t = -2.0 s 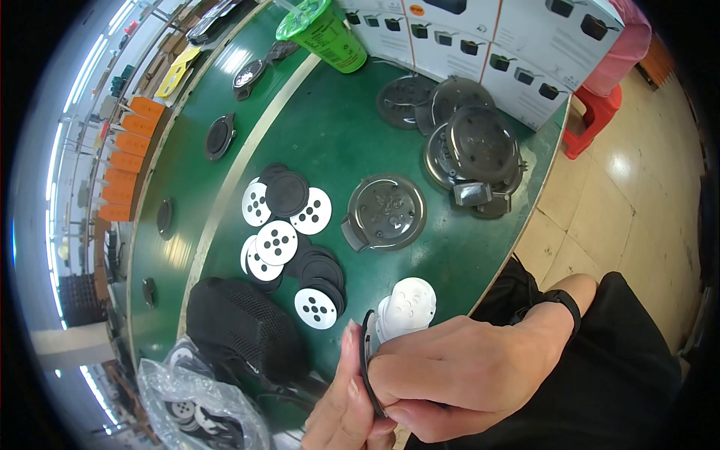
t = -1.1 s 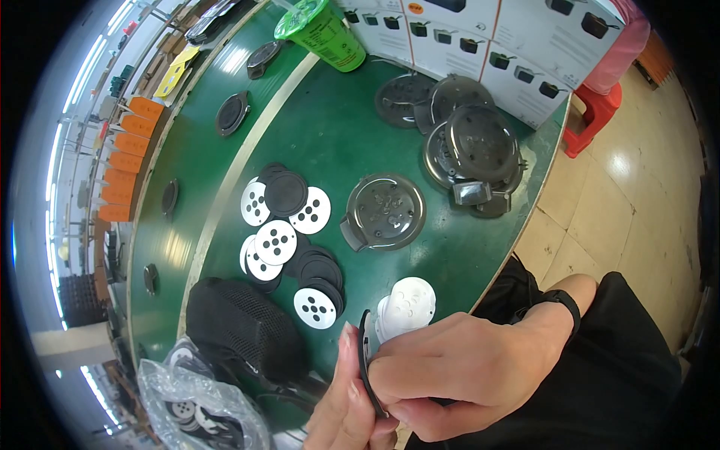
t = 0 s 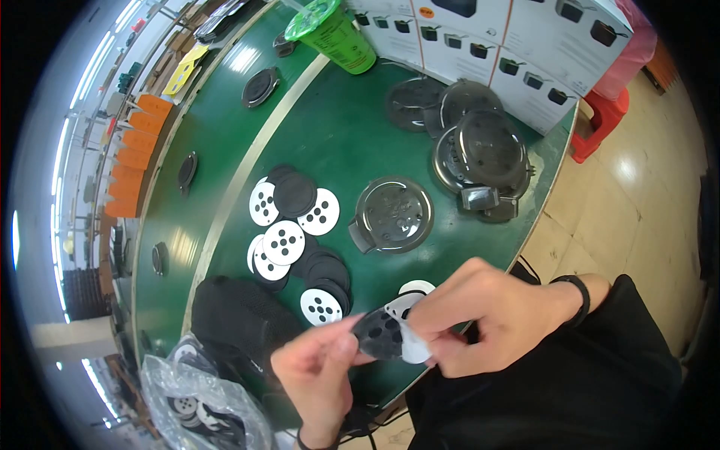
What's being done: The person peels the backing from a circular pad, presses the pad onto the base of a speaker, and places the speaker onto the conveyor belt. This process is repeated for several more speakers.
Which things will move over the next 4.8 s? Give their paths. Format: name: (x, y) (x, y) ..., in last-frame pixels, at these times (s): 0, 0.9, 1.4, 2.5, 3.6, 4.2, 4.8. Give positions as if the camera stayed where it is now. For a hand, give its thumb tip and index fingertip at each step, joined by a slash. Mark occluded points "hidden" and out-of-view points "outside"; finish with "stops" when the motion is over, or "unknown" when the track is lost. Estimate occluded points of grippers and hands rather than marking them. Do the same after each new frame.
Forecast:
black circular rubber pad: (388, 330) (437, 343) (445, 260) (453, 233) (442, 360) (394, 379) hidden
smoky translucent speaker base: (394, 214) (394, 214) (394, 214) (400, 209) (386, 299) (392, 308) (457, 372)
left hand: (343, 330)/(355, 316) (432, 308)/(414, 289) (419, 221)/(423, 213) (381, 283)/(373, 244) (342, 346)/(294, 287) (330, 381)/(282, 339) (360, 408)/(388, 348)
right hand: (440, 354)/(448, 339) (443, 339)/(410, 305) (451, 258)/(425, 240) (480, 208)/(489, 196) (453, 334)/(448, 315) (430, 360)/(436, 331) (436, 370)/(436, 397)

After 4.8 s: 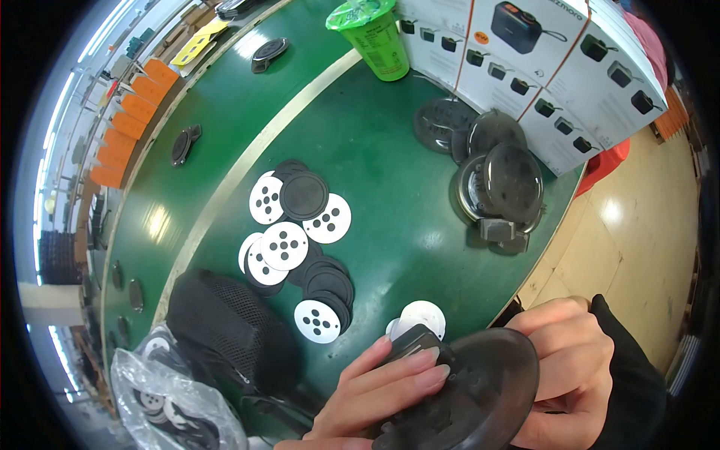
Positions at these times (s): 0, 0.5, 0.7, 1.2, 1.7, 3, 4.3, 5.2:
black circular rubber pad: hidden hidden hidden hidden (465, 381) hidden (399, 389) hidden
smoky translucent speaker base: (461, 396) (462, 403) (460, 402) (429, 402) (409, 340) (451, 393) (405, 339) (478, 408)
left hand: (395, 440)/(424, 379) (364, 437)/(407, 372) (355, 441)/(401, 376) (383, 395)/(377, 352) (388, 410)/(334, 390) (385, 412)/(347, 357) (356, 385)/(318, 342) outside
right hand: (489, 401)/(499, 426) (491, 411)/(506, 406) (498, 432)/(507, 431) (500, 424)/(510, 438) (471, 376)/(492, 346) (472, 385)/(490, 383) (406, 369)/(425, 368) (486, 416)/(458, 397)

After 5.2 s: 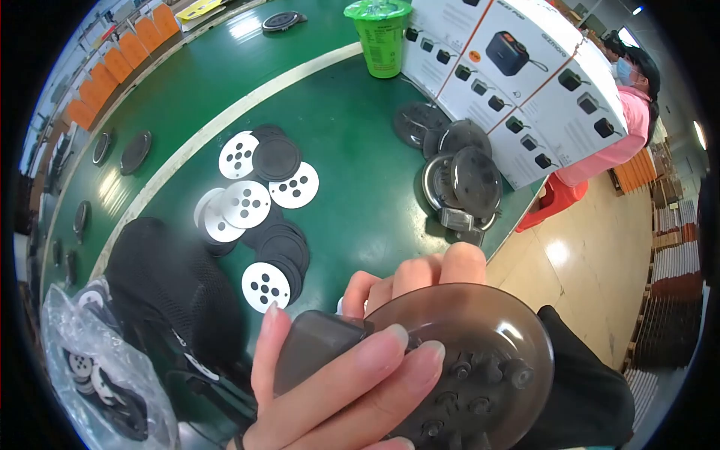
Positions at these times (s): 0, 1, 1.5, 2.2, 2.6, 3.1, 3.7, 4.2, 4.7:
black circular rubber pad: hidden hidden (368, 357) (369, 362) (353, 341) (344, 343) (327, 353) (320, 349) (321, 324)
smoky translucent speaker base: (450, 373) (440, 360) (336, 287) (328, 293) (324, 292) (326, 300) (328, 315) (334, 310) (320, 310)
left hand: (409, 446)/(367, 444) (384, 366)/(390, 353) (340, 375)/(250, 269) (318, 363)/(252, 285) (327, 361)/(255, 277) (332, 378)/(281, 311) (316, 390)/(230, 306) (315, 386)/(234, 291) (282, 358)/(242, 273)
right hand: (484, 346)/(450, 328) (441, 349)/(441, 310) (404, 328)/(410, 326) (420, 329)/(412, 325) (387, 329)/(399, 317) (369, 332)/(380, 316) (348, 329)/(393, 312) (364, 305)/(398, 280) (398, 214)/(455, 186)

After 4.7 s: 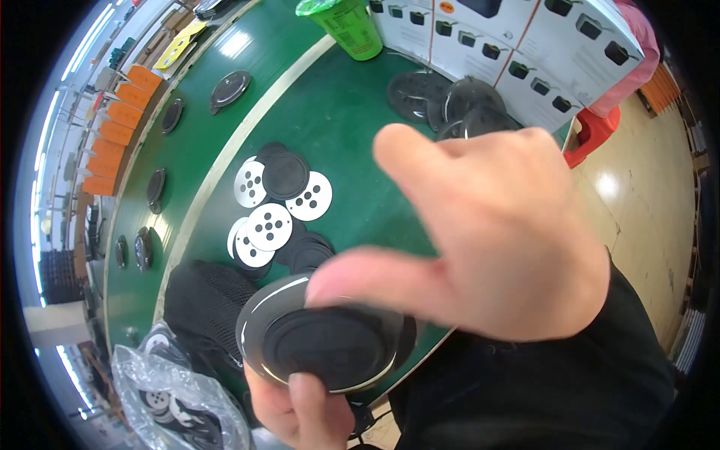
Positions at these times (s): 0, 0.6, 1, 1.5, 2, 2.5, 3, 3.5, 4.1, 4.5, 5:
black circular rubber pad: (326, 348) (315, 358) (307, 346) (337, 384) (344, 371) (336, 385) (313, 410) (315, 374) (281, 334) (281, 317) (312, 326)
smoky translucent speaker base: (324, 335) (323, 343) (313, 333) (353, 362) (334, 349) (332, 365) (316, 386) (305, 360) (275, 320) (267, 307) (324, 317)
left hand: (288, 386)/(255, 313) (290, 379)/(271, 311) (282, 369)/(271, 296) (330, 384)/(250, 306) (333, 376)/(226, 314) (328, 370)/(253, 374) (315, 386)/(225, 354) (225, 378)/(203, 297) (315, 353)/(219, 305) (326, 335)/(220, 305) (258, 350)/(270, 289)
right hand: (362, 244)/(429, 190) (355, 369)/(366, 325) (390, 391)/(334, 316) (428, 385)/(326, 287) (407, 369)/(320, 293) (415, 392)/(318, 331) (375, 374)/(310, 353) (373, 366)/(325, 283) (395, 308)/(365, 254) (351, 325)/(288, 264) (429, 261)/(348, 231)

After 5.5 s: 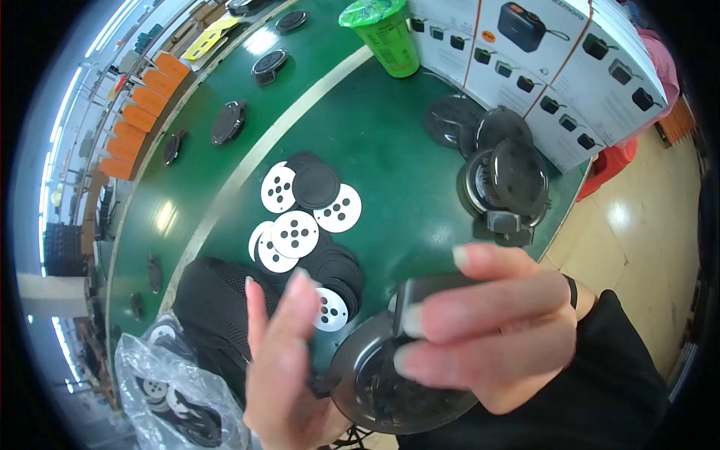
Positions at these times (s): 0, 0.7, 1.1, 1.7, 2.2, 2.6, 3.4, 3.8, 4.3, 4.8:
black circular rubber pad: hidden hidden hidden (404, 375) (414, 360) (344, 317) (363, 347) (366, 346) (367, 362) (371, 343)
smoky translucent speaker base: (405, 377) (419, 406) (427, 404) (398, 359) (416, 346) (351, 305) (358, 337) (363, 331) (362, 351) (368, 324)
left hand: (376, 387)/(242, 338) (398, 408)/(349, 382) (374, 397)/(361, 373) (339, 423)/(337, 387) (366, 408)/(363, 345) (365, 354)/(299, 279) (364, 361)/(285, 266) (359, 353)/(306, 310) (329, 359)/(304, 356) (331, 368)/(277, 296)
right hand: (427, 321)/(429, 350) (431, 383)/(437, 402) (417, 358)/(430, 354) (448, 418)/(411, 336) (449, 405)/(437, 317) (385, 349)/(362, 241) (410, 353)/(335, 276) (407, 342)/(350, 256) (382, 353)/(337, 305) (383, 337)/(342, 251)

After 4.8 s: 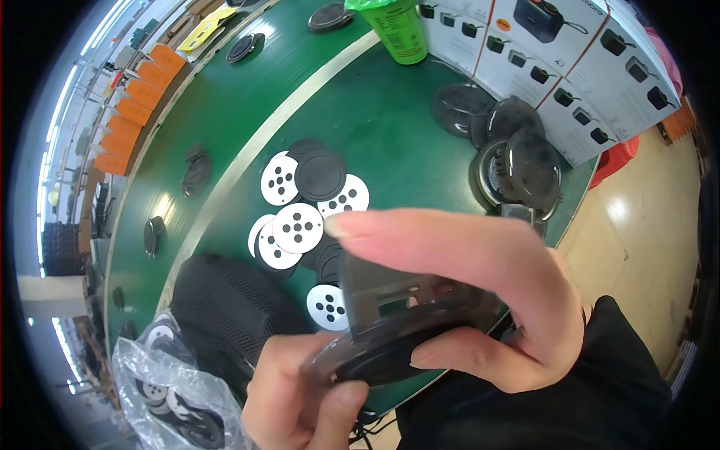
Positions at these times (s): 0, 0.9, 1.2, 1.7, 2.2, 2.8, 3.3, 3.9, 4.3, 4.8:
black circular rubber pad: (399, 358) (375, 336) (369, 345) (351, 339) (374, 334) (349, 322) (368, 326) (391, 373) (395, 372) (361, 382)
smoky translucent speaker base: (396, 335) (360, 319) (350, 322) (331, 315) (355, 318) (331, 313) (346, 309) (386, 312) (377, 316) (318, 359)
left hand: (352, 385)/(284, 302) (360, 363)/(341, 345) (355, 365)/(330, 344) (334, 375)/(302, 346) (357, 361)/(331, 341) (337, 350)/(310, 328) (348, 362)/(316, 347) (358, 346)/(287, 265) (350, 350)/(288, 282) (323, 359)/(262, 293)
right hand: (413, 349)/(371, 254) (413, 317)/(399, 301) (398, 322)/(373, 288) (377, 319)/(355, 287) (401, 305)/(384, 285) (381, 319)/(359, 286) (395, 323)/(397, 313) (415, 347)/(411, 340) (407, 326)/(389, 316) (377, 271)/(347, 172)

